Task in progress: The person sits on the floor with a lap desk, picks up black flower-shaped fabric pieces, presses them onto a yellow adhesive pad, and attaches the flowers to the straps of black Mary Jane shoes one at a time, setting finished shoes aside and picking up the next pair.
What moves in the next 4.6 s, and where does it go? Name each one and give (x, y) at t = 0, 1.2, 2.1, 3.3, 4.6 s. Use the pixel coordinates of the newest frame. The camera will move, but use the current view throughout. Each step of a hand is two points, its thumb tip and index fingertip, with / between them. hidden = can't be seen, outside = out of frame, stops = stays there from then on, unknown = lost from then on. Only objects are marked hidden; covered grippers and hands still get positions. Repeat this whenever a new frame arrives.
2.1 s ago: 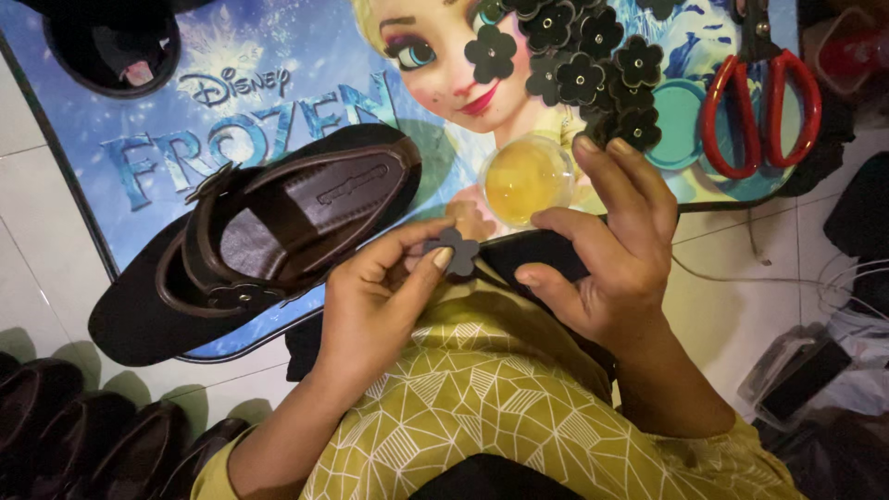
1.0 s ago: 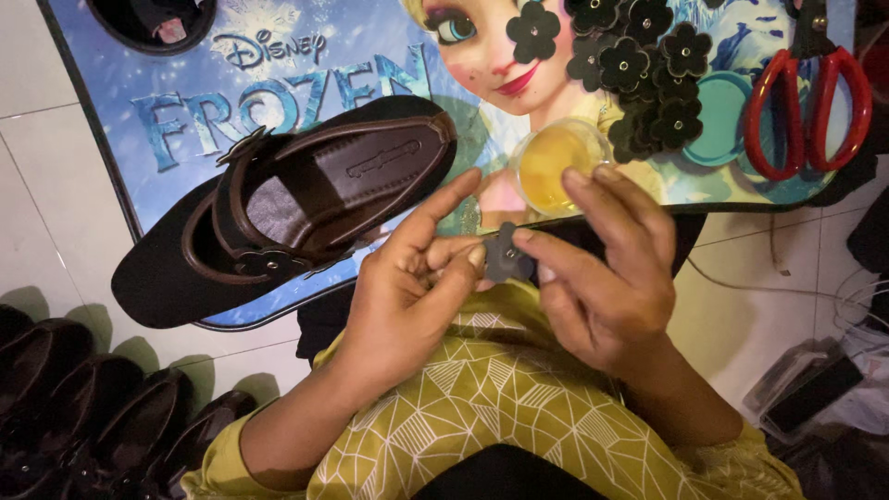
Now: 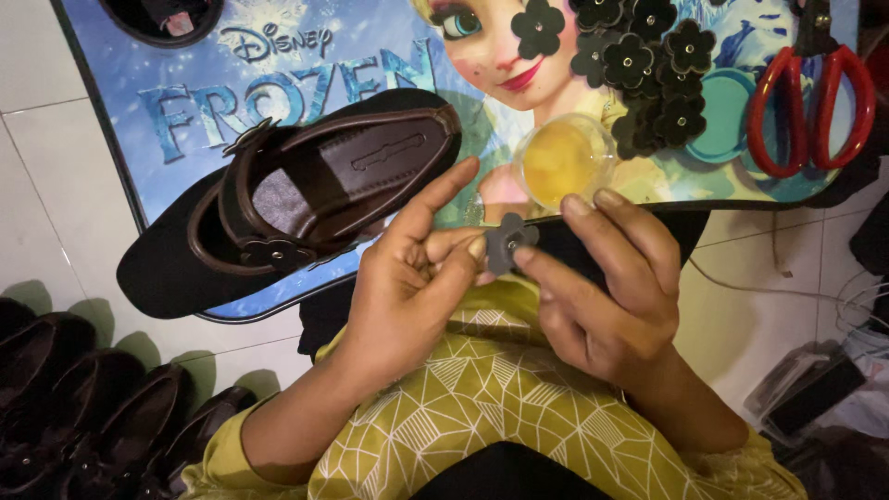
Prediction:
black Mary Jane shoe: (289, 203) (347, 178) (356, 233) (367, 227) (370, 236)
black fabric flower: (510, 243) (469, 233) (421, 273) (424, 268) (411, 278)
left hand: (476, 248)/(468, 170) (294, 165)/(242, 94) (381, 270)/(334, 188) (417, 276)/(349, 189) (426, 282)/(370, 218)
right hand: (556, 274)/(525, 246) (502, 235)/(538, 92) (453, 258)/(468, 148) (460, 266)/(479, 157) (477, 237)/(466, 205)

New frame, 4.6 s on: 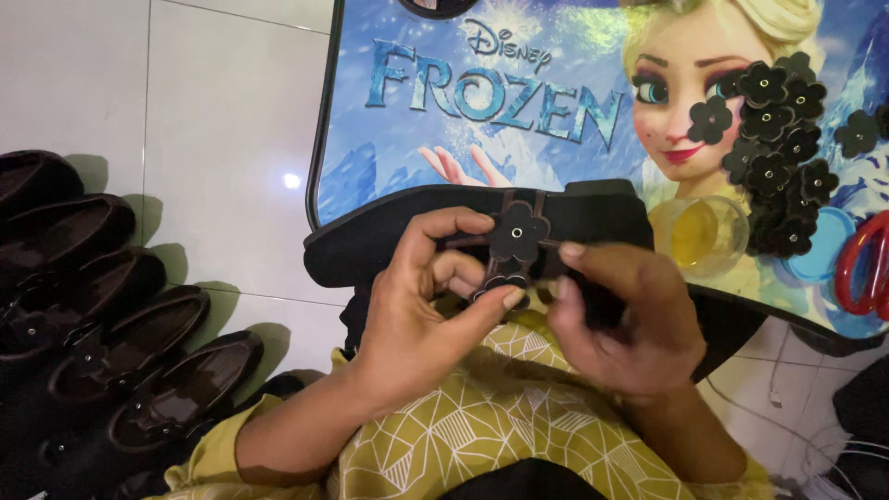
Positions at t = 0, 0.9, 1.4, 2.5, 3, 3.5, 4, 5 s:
black Mary Jane shoe: (479, 236) (481, 193) (489, 190) (490, 184) (488, 193) (490, 197) (522, 175) (41, 186)
black fabric flower: (500, 287) (490, 233) (498, 247) (493, 233) (489, 247) (478, 247) (506, 233) hidden
left hand: (513, 295)/(481, 221) (470, 157)/(469, 87) (503, 221)/(492, 122) (504, 188)/(494, 61) (501, 223)/(486, 80) (494, 140)/(456, 64) (391, 121)/(315, 37) outside
right hand: (568, 272)/(585, 240) (585, 197)/(735, 95) (529, 247)/(653, 126) (516, 250)/(666, 111) (560, 275)/(684, 160) (543, 272)/(635, 178) (578, 240)/(591, 238) (563, 218)/(690, 172)

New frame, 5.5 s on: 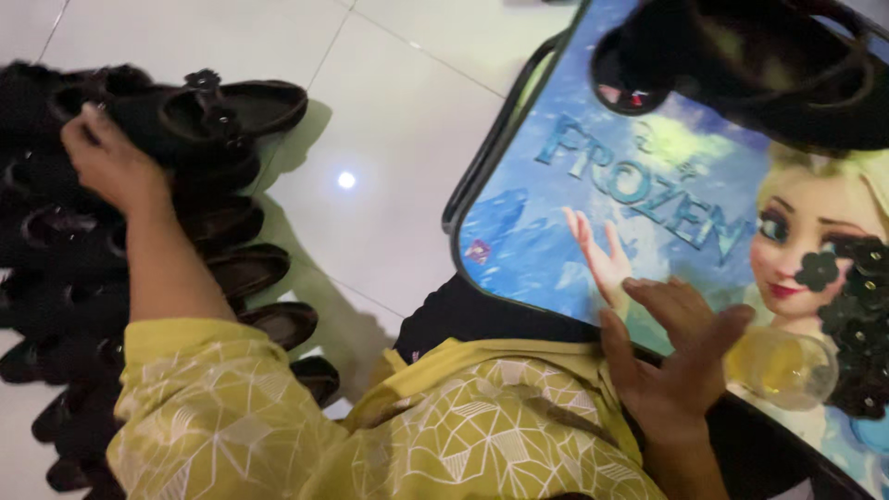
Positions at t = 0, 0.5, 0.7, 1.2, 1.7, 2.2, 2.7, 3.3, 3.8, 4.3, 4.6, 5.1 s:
black Mary Jane shoe: (181, 122) (246, 126) (278, 128) (382, 134) stops
black Mary Jane shoe: (764, 69) (764, 69) (764, 69) (755, 56) (700, 145) (706, 165) stops
black fabric flower: (818, 269) (818, 269) (818, 269) (818, 269) (818, 269) (797, 264) (761, 261) (749, 271) (747, 279) stops
black fabric flower: hidden hidden hidden hidden hidden hidden (808, 336) (811, 344) (820, 346) (868, 360) (888, 382) hidden
right hand: (608, 311)/(755, 303) (577, 323)/(638, 304) (580, 335)/(662, 326) (781, 387)/outside (785, 302)/outside (757, 284)/outside (809, 347)/outside (775, 360)/outside (753, 362)/outside (835, 379)/outside (856, 398)/outside (797, 348)/outside

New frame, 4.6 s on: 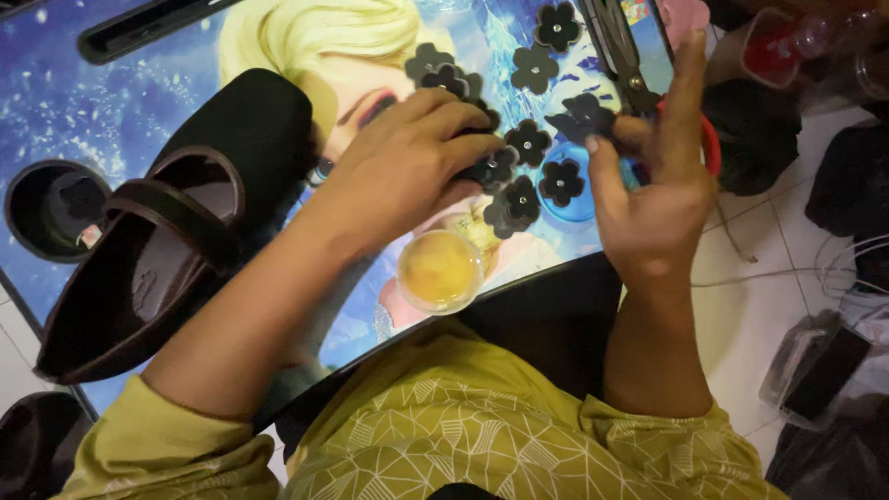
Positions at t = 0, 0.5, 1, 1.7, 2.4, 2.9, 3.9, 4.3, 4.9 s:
black fabric flower: hidden (402, 117) (402, 117) (402, 117) (402, 117) (416, 132) (412, 132) (382, 126) (341, 118)
left hand: (475, 194)/(497, 142) (412, 201)/(419, 161) (422, 204)/(424, 156) (434, 185)/(409, 122) (429, 169)/(403, 139) (423, 143)/(410, 115) (408, 142)/(403, 92) (401, 125)/(395, 86) (358, 115)/(342, 84)
right hand: (598, 141)/(696, 62) (505, 172)/(579, 46) (495, 138)/outside (493, 100)/outside (526, 89)/outside (559, 91)/outside (488, 126)/outside (432, 146)/outside (435, 140)/outside

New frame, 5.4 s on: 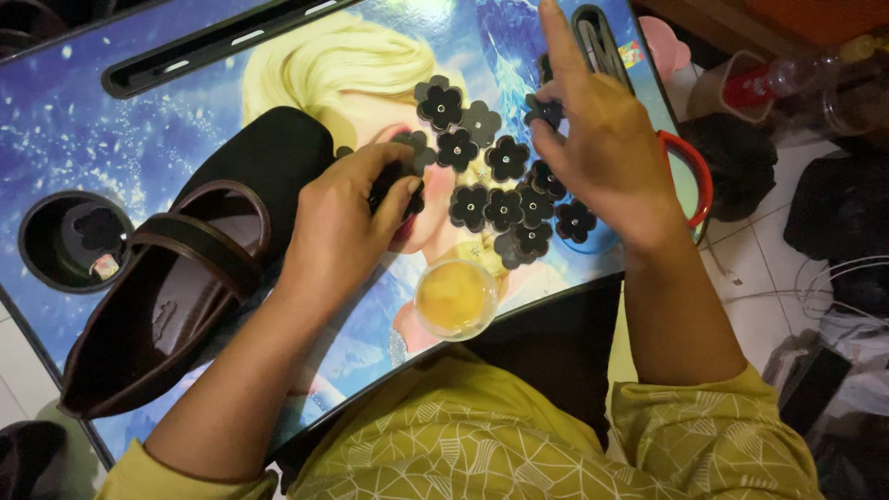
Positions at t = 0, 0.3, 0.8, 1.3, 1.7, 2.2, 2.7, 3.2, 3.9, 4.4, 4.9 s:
black fabric flower: (543, 111) (534, 124) (544, 112) (547, 118) (566, 203) (447, 335) (387, 310) (399, 300) (451, 315) stops
left hand: (412, 184)/(403, 153) (407, 180)/(402, 150) (409, 179)/(401, 147) (410, 178)/(402, 147) (410, 211)/(403, 168) (436, 350)/(426, 308) (371, 324)/(362, 296) (384, 315)/(361, 272) (419, 334)/(399, 267) (422, 340)/(388, 264) (413, 337)/(379, 262)
right hand: (537, 128)/(561, 19) (552, 120)/outside (556, 113)/outside (567, 111)/(601, 7) (585, 190)/(677, 71) (488, 331)/(544, 204) (454, 334)/(465, 275) (473, 343)/(498, 298) (487, 338)/(450, 321) (490, 344)/(453, 330) (486, 354)/(450, 340)

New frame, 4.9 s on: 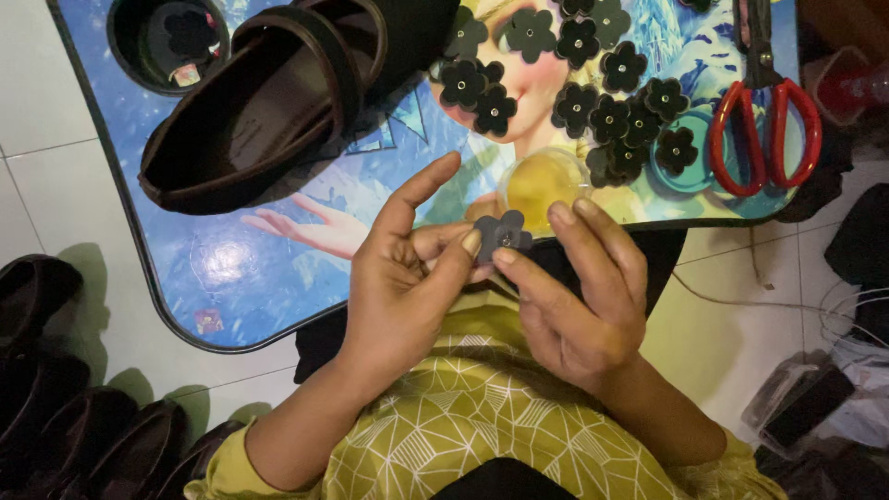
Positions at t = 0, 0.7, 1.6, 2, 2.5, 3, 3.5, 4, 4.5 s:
black Mary Jane shoe: (301, 83) (301, 83) (322, 109) (301, 162) (305, 159) (305, 157) (312, 161) (315, 145) (207, 153)
black fabric flower: (501, 239) (509, 268) (414, 213) (361, 238) (356, 227) (351, 218) (342, 217) (313, 182) (249, 200)
left hand: (470, 239)/(448, 160) (479, 261)/(471, 172) (345, 196)/(332, 178) (386, 283)/(347, 201) (375, 246)/(360, 205) (367, 235)/(357, 204) (363, 221)/(348, 236) (307, 179)/(316, 190) (267, 201)/(234, 232)
right hand: (534, 278)/(508, 250) (544, 245)/(565, 219) (453, 204)/(470, 44) (400, 217)/(360, 55) (398, 218)/(354, 59) (398, 209)/(349, 61) (384, 216)/(335, 67) (484, 211)/(557, 36) (620, 218)/(756, 119)

